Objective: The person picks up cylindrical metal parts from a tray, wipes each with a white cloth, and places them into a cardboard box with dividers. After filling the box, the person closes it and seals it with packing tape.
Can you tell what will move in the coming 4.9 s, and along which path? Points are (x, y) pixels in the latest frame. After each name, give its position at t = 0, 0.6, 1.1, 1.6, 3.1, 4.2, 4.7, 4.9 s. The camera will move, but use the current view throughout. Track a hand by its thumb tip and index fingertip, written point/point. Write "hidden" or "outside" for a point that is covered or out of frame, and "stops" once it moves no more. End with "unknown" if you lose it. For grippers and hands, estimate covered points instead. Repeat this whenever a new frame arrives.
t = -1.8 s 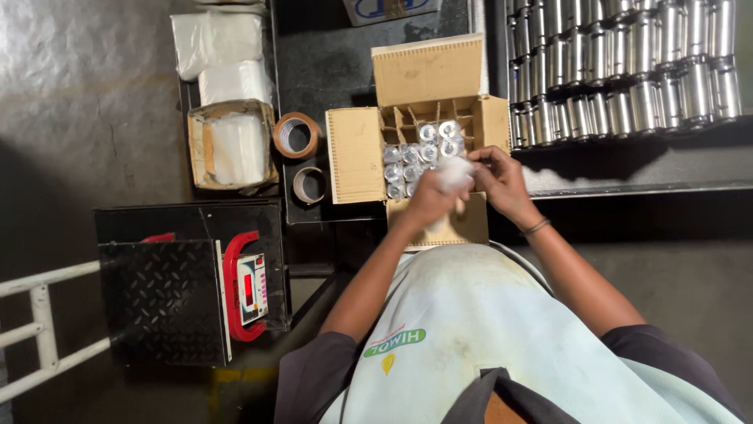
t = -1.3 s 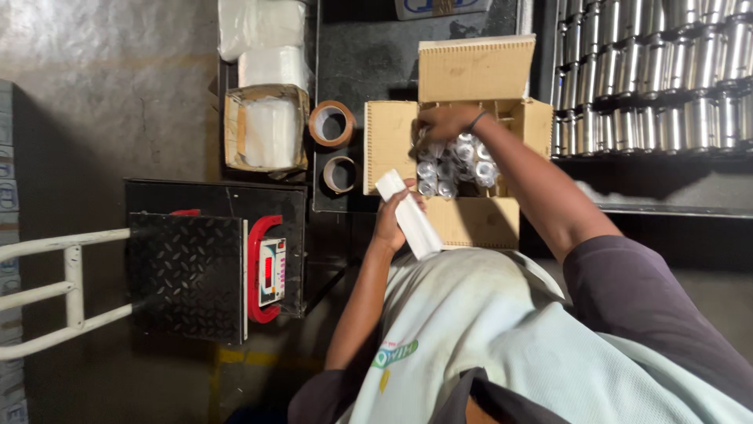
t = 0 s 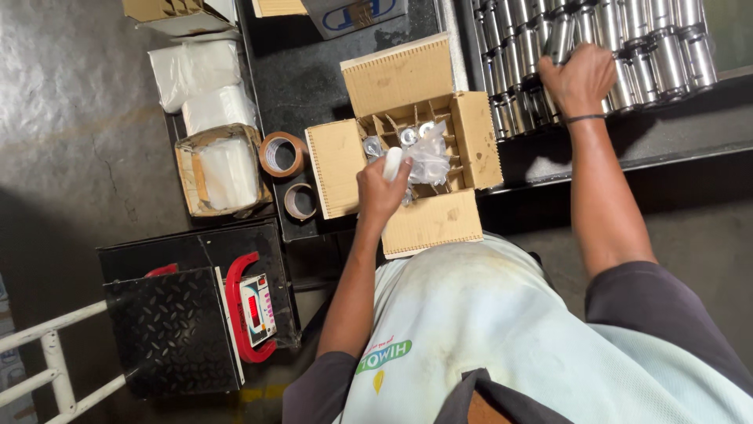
bundle of white plastic bags: (393, 166) (393, 198) (379, 223) (407, 189) (377, 229) (415, 194) (409, 171) (416, 174)
steel cylinder: (561, 42) (431, 198) (369, 127) stops
clear plastic bag: (427, 158) (420, 188) (370, 127) stops
clear plastic bag: hidden hidden hidden (459, 188) (386, 136) hidden hidden hidden
clear plastic bag: hidden hidden hidden hidden hidden (443, 187) (440, 157) (446, 161)
left hand: (408, 160)/(400, 166) (392, 164)/(399, 163) (377, 199)/(384, 191) (428, 164)/(426, 169) (366, 197)/(369, 206) (433, 179)/(432, 175) (429, 166)/(418, 175) (435, 168)/(425, 173)
right hand: (556, 62)/(572, 69) (433, 186)/(421, 181) (383, 148)/(379, 110) (458, 163)/(463, 154) (391, 153)/(392, 138) (446, 192)/(438, 158) (599, 105)/(636, 88) (625, 89)/(671, 73)

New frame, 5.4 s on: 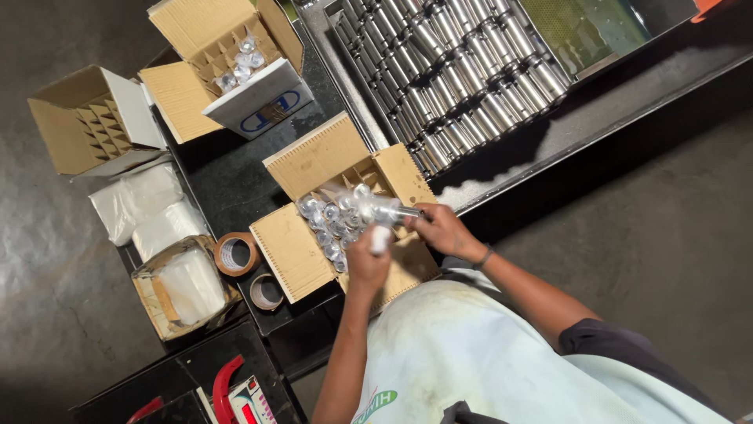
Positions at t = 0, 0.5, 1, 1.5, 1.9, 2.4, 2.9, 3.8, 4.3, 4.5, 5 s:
bundle of white plastic bags: (380, 241) (344, 276) (336, 301) (360, 267) (359, 250) (372, 234) (347, 233) (379, 248) (343, 280) (344, 289) (348, 283)
steel cylinder: (400, 212) (365, 249) (320, 193) (321, 196) (321, 196) (321, 196) (321, 196) (321, 196) hidden hidden hidden
steel cylinder: hidden hidden hidden hidden hidden (511, 102) (510, 103) (390, 215) (346, 200) (334, 185) (337, 185)
clear plastic bag: (374, 208) (363, 248) (320, 193) (321, 196) (321, 196) (321, 196) (321, 196) (321, 196) hidden hidden hidden
clear plastic bag: hidden hidden hidden hidden (406, 229) (398, 227) (376, 223) (360, 200) (336, 202) (331, 186) (337, 185)
left hand: (387, 235)/(380, 220) (328, 241)/(336, 246) (323, 269)/(324, 274) (343, 250)/(345, 236) (372, 229)/(373, 231) (394, 227)/(390, 227) (362, 225)/(360, 235) (378, 252)/(385, 234) (324, 248)/(333, 253) (330, 257)/(335, 263) (345, 257)/(342, 249)
right hand: (413, 215)/(407, 228) (368, 240)/(362, 235) (309, 203)/(322, 187) (357, 240)/(359, 237) (400, 211)/(406, 219) (399, 233)/(387, 211) (475, 137)/(497, 113) (399, 227)/(408, 217) (353, 210)/(350, 191) (327, 181)/(329, 177) (347, 189)/(349, 183)

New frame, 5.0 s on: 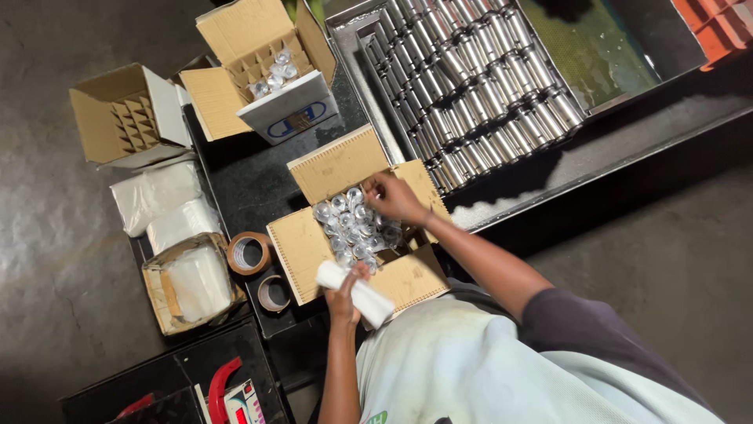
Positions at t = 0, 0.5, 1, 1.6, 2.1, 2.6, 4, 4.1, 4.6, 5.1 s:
bundle of white plastic bags: (355, 293) (383, 255) (382, 240) (356, 240) (373, 241) (389, 246) (356, 295) (362, 289) (366, 266) (355, 240)
steel cylinder: hidden hidden hidden (550, 120) (546, 121) (427, 233) (382, 251) (379, 252) hidden hidden
clear plastic bag: hidden hidden (397, 237) (386, 225) (402, 222) (403, 207) (379, 252) (378, 253) hidden hidden
clear plastic bag: hidden hidden hidden hidden hidden hidden hidden hidden (401, 241) (386, 226)
left hand: (354, 267)/(352, 259) (371, 237)/(375, 229) (402, 230)/(390, 233) (366, 237)/(366, 242) (387, 234)/(381, 235) (402, 237)/(406, 237) (350, 266)/(349, 268) (360, 270)/(365, 263) (376, 243)/(380, 237) (370, 240)/(363, 244)
right hand: (364, 200)/(366, 195) (398, 244)/(400, 233) (425, 249)/(416, 254) (475, 181)/(481, 164) (525, 145)/(544, 132) (444, 226)/(439, 239) (377, 262)/(389, 245) (379, 256)/(388, 245) (394, 226)/(397, 228) (491, 169)/(511, 158)

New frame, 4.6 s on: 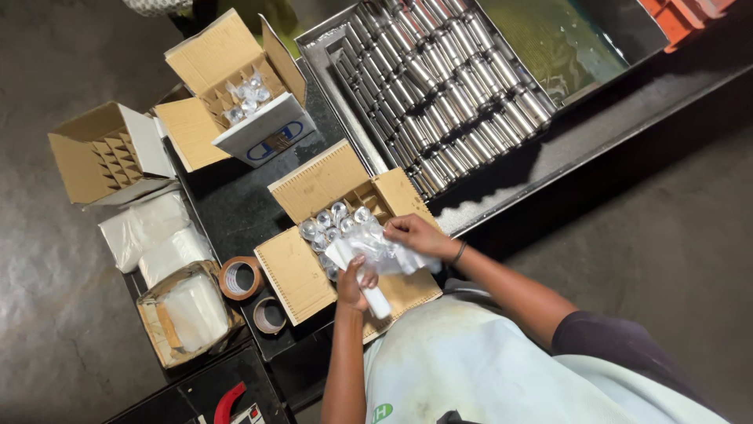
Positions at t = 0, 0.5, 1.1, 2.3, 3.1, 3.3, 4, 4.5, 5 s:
bundle of white plastic bags: (359, 278) (344, 254) (363, 253) (356, 291) (360, 296) (363, 291) (383, 269) (367, 252) (372, 247)
steel cylinder: hidden (493, 140) (489, 137) (403, 257) (386, 256) hidden hidden hidden hidden
steel cylinder: hidden hidden hidden hidden hidden hidden (537, 107) (531, 105) (440, 210)
clear plastic bag: (391, 250) (374, 237) (390, 239) (386, 256) (386, 256) hidden hidden hidden hidden
clear plastic bag: hidden hidden hidden hidden hidden hidden (400, 254) (393, 235) (399, 227)
left hand: (366, 254)/(370, 248) (359, 253)/(353, 257) (377, 246)/(376, 251) (356, 265)/(358, 269) (357, 271)/(357, 271) (367, 270)/(366, 262) (396, 251)/(398, 248) (384, 248)/(376, 257) (387, 241)/(384, 250)
right hand: (381, 236)/(385, 238) (471, 169)/(490, 156) (472, 167)/(489, 148) (402, 270)/(395, 254) (390, 261)/(396, 241) (391, 260)/(388, 247) (406, 252)/(393, 233) (516, 132)/(540, 112) (458, 202)/(447, 211)

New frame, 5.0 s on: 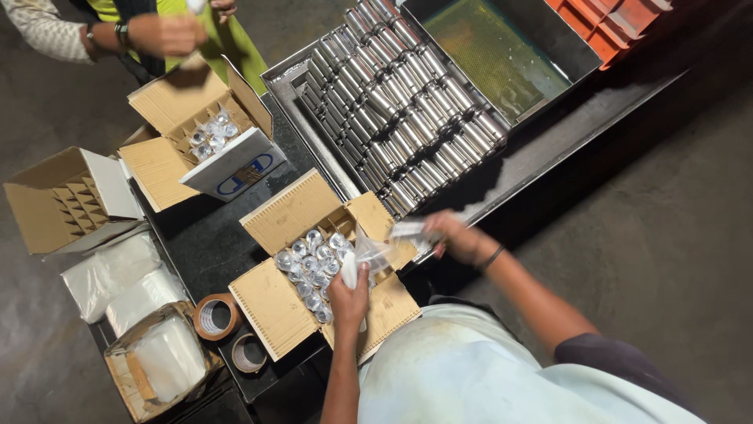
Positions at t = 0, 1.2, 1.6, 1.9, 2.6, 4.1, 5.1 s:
bundle of white plastic bags: (349, 272) (345, 321) (347, 302) (364, 297) (347, 284) (334, 338) (347, 306)
steel cylinder: (411, 231) (370, 268) hidden hidden hidden hidden hidden
steel cylinder: hidden hidden hidden (464, 150) (466, 148) (387, 262) hidden
clear plastic bag: (374, 250) (370, 267) hidden hidden hidden hidden hidden
left hand: (364, 265)/(362, 274) (345, 301)/(347, 293) (348, 279)/(351, 270) (363, 269)/(375, 272) (358, 278)/(352, 279) (323, 310)/(325, 315) (341, 293)/(337, 280)
right hand: (429, 221)/(420, 230) (384, 273)/(374, 268) (366, 254)/(369, 257) (375, 283)/(362, 266) (451, 172)/(468, 155) (397, 269)/(397, 249) (358, 298)/(352, 284)

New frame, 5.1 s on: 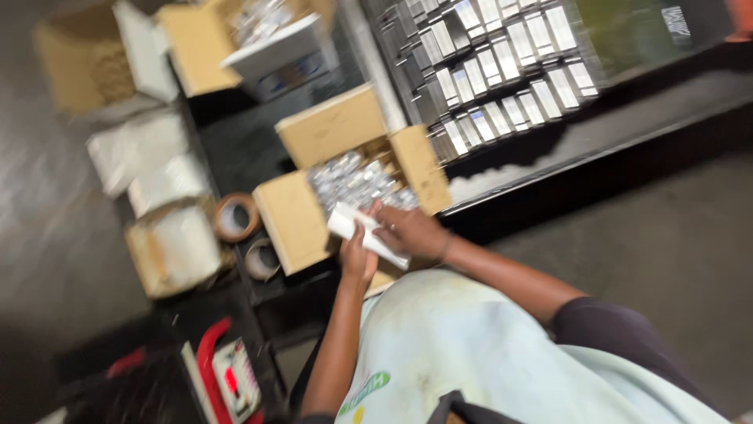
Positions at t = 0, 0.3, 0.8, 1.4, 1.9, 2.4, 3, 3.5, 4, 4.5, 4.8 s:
bundle of white plastic bags: (367, 236) (367, 228) (371, 206) (365, 212) (395, 218) (363, 236) (347, 251) (297, 169) (361, 236) (382, 238) (360, 204)
steel cylinder: hidden hidden hidden (490, 120) (406, 191) (412, 239) (365, 152) stops
clear plastic bag: hidden (409, 219) (403, 209) (398, 204) (383, 183) (402, 233) (365, 152) stops
left hand: (363, 222)/(362, 208) (381, 205)/(377, 203) (389, 210)/(383, 214) (375, 217)/(365, 208) (394, 221)/(394, 209) (366, 210)/(368, 215) (354, 221)/(353, 228) (324, 165)/(296, 166) (362, 208)/(361, 203) (369, 218)/(371, 205) (373, 208)/(370, 212)
right hand: (381, 231)/(377, 216) (421, 196)/(426, 189) (421, 218)/(406, 178) (468, 142)/(484, 125) (430, 196)/(429, 211) (407, 220)/(396, 212) (377, 168)/(365, 125) (383, 169)/(369, 142) (384, 183)/(378, 168) (380, 201)/(384, 199) (409, 191)/(404, 179)

